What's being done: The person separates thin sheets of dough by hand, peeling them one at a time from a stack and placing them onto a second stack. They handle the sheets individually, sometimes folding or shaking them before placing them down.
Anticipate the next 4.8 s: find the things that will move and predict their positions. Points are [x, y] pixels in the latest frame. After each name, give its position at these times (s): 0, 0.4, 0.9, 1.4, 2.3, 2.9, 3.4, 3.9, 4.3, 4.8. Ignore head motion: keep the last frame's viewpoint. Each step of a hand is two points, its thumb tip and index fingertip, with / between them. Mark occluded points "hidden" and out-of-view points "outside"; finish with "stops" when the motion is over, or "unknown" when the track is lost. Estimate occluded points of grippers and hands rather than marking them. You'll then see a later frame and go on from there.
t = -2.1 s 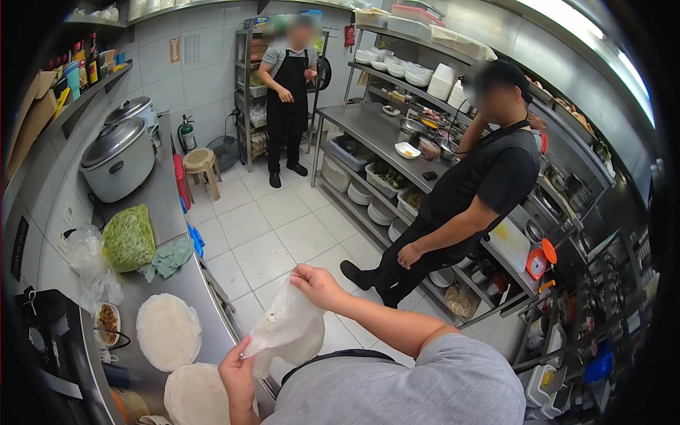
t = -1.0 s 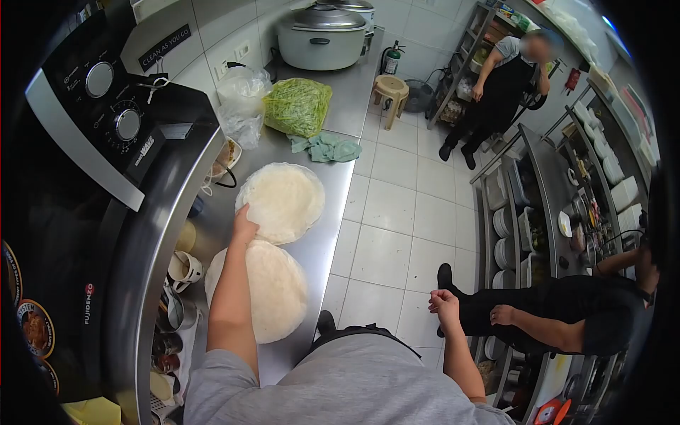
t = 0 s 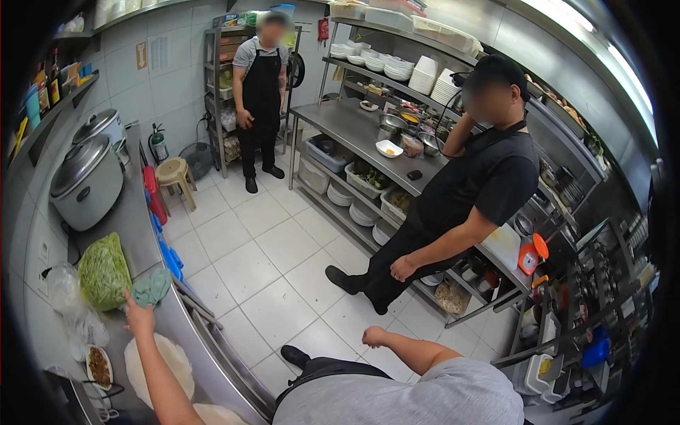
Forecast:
thin round dough sheet: [216, 418] [216, 418] [216, 418] [216, 418] [216, 418] outside outside outside [206, 422] outside
left hand: [148, 309]/[122, 289] [120, 268]/[101, 258] [121, 275]/[103, 267] [118, 276]/[104, 272] outside outside outside outside outside outside
right hand: [363, 344]/[366, 345] [348, 308]/[352, 312] [359, 309]/[363, 312] [349, 298]/[351, 300] [218, 389]/[216, 385] [181, 412]/[178, 409] outside outside [164, 411]/[161, 409] [153, 417]/[152, 414]

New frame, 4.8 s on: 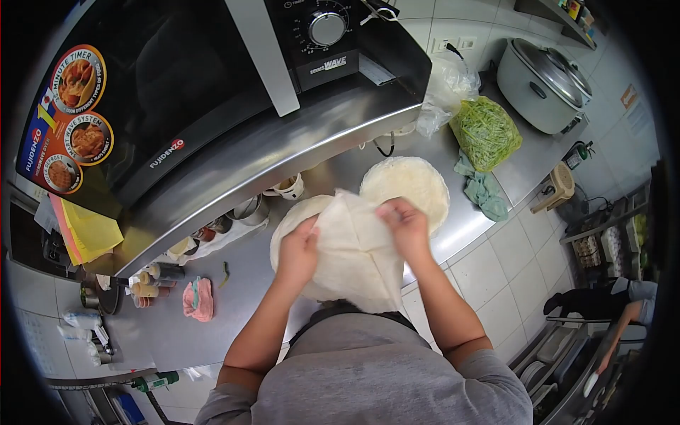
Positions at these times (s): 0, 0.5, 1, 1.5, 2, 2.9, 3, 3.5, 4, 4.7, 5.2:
thin round dough sheet: [356, 251] [347, 246] [342, 268] [343, 265] [433, 228] [429, 188] [420, 171] [405, 197] stops
thin round dough sheet: hidden hidden hidden hidden [317, 245] [332, 241] [332, 241] [332, 241] [319, 247] [341, 266] [319, 260]
left hand: [318, 232]/[320, 218] [315, 222]/[316, 218] [350, 264]/[339, 213] [333, 247]/[340, 245] [278, 225]/[286, 224] [400, 175]/[410, 167] [392, 191]/[403, 181] [360, 242]/[348, 230] [353, 254]/[345, 246] [331, 260]/[339, 261] [292, 259]/[299, 258]
right hand: [378, 211]/[381, 209] [375, 225]/[375, 214] [348, 241]/[345, 232] [345, 252]/[343, 243] [475, 212]/[473, 208] [483, 172]/[478, 163] [473, 178]/[465, 169] [446, 213]/[436, 201] [367, 228]/[359, 214] [378, 246]/[384, 226] [326, 252]/[332, 238]

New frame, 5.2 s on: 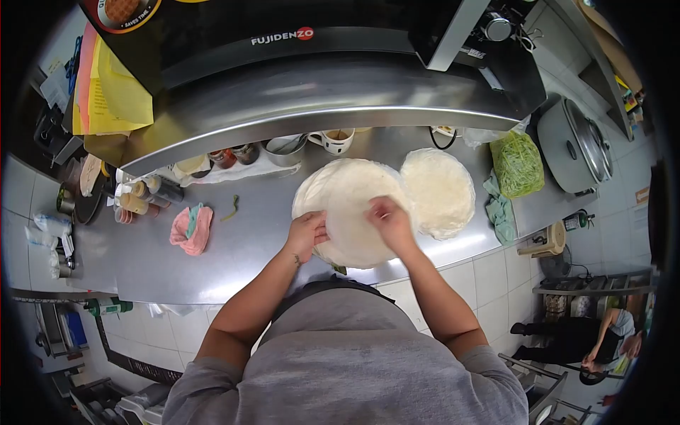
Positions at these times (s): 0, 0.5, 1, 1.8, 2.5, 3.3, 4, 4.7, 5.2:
thin round dough sheet: [359, 221] [368, 211] [372, 221] [384, 230] [390, 258] [393, 254] [388, 259] [396, 248] [391, 246]
left hand: [325, 212]/[328, 214] [336, 213]/[341, 218] [344, 225]/[340, 231] [367, 202]/[361, 199] [366, 242]/[370, 225] [378, 225]/[381, 215] [369, 219]/[370, 211] [365, 218]/[365, 220] [365, 219]/[364, 217]
right hand: [365, 216]/[373, 204] [367, 218]/[368, 222] [368, 220]/[375, 220] [379, 261]/[380, 252] [403, 227]/[404, 221] [384, 233]/[389, 212] [397, 229]/[395, 220] [397, 232]/[398, 225] [393, 228]/[392, 223]

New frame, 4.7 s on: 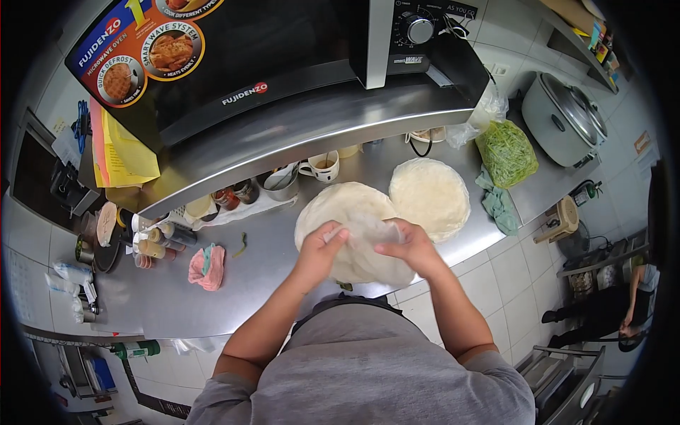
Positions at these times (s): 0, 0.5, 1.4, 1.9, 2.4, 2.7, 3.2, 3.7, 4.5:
thin round dough sheet: [368, 250] [360, 247] [518, 221] [536, 232] [485, 163] [452, 189] [456, 186] [456, 186] hidden
thin round dough sheet: hidden hidden [369, 225] [385, 216] [385, 216] [385, 216] [367, 225] [425, 235] [459, 200]
left hand: [347, 232]/[350, 233] [345, 232]/[346, 231] [331, 187]/[335, 189] [479, 246]/[478, 220] [442, 183]/[446, 176] [420, 226]/[421, 223] [353, 240]/[347, 233] [362, 216]/[382, 211] [405, 160]/[440, 163]
right hand: [379, 239]/[381, 233] [376, 236]/[375, 232] [558, 218]/[556, 218] [535, 227]/[528, 215] [491, 187]/[491, 177] [464, 223]/[460, 218] [441, 223]/[435, 211] [418, 210]/[412, 205] [488, 202]/[482, 187]

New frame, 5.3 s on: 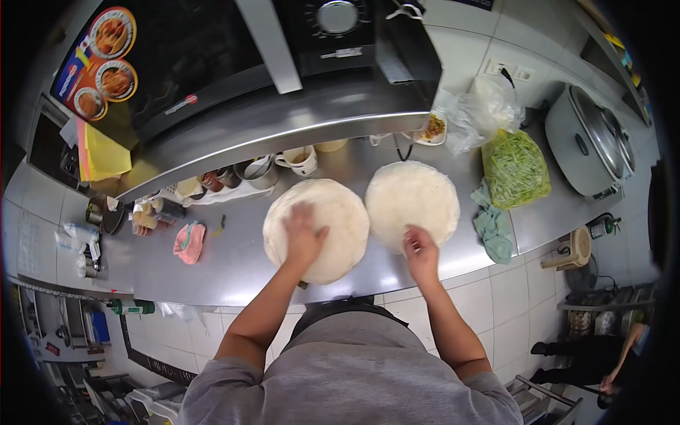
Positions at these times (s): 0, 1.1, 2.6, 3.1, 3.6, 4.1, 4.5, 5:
bunch of round dough sheets: [317, 229] [273, 227] [255, 243] [258, 231] [257, 234] [266, 234] stops
left hand: [326, 230]/[309, 204] [276, 234]/[280, 228] [273, 220]/[280, 213] [272, 260]/[273, 229] [262, 263]/[268, 239] [275, 241]/[275, 221] [274, 242]/[277, 225] [269, 236]/[267, 231]
right hand: [405, 242]/[408, 227] [278, 241]/[281, 240] [297, 257]/[302, 248] [309, 199]/[316, 195] [277, 239]/[277, 240] [276, 246]/[276, 247] [280, 233]/[279, 234] [277, 236]/[277, 237]

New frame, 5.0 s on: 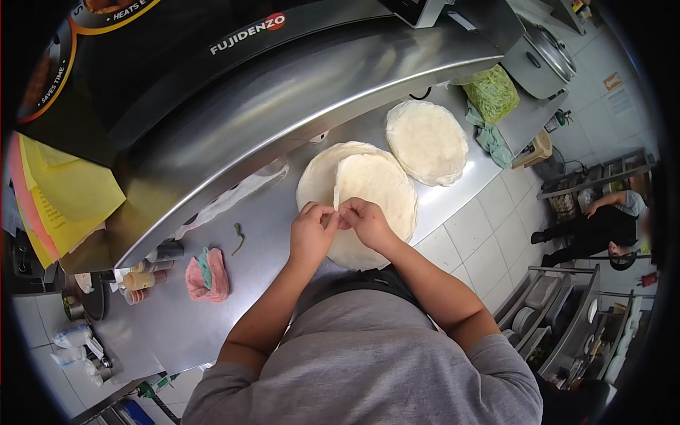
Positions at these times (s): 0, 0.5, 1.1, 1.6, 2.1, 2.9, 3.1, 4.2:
bunch of round dough sheets: [372, 207] [371, 209] [371, 209] [365, 212] [378, 167] [378, 201] [381, 186] [357, 198]
left hand: [336, 214]/[331, 209] [335, 214]/[330, 211] [326, 211]/[322, 211] [317, 224]/[312, 197] [359, 207]/[361, 179] [356, 205]/[359, 193] [341, 209]/[347, 197] [329, 236]/[331, 216]
right hand: [342, 210]/[339, 213] [340, 209]/[339, 211] [338, 210]/[338, 209] [411, 207]/[414, 205] [361, 206]/[363, 196] [418, 177]/[406, 171] [349, 187]/[338, 177] [334, 211]/[340, 204]

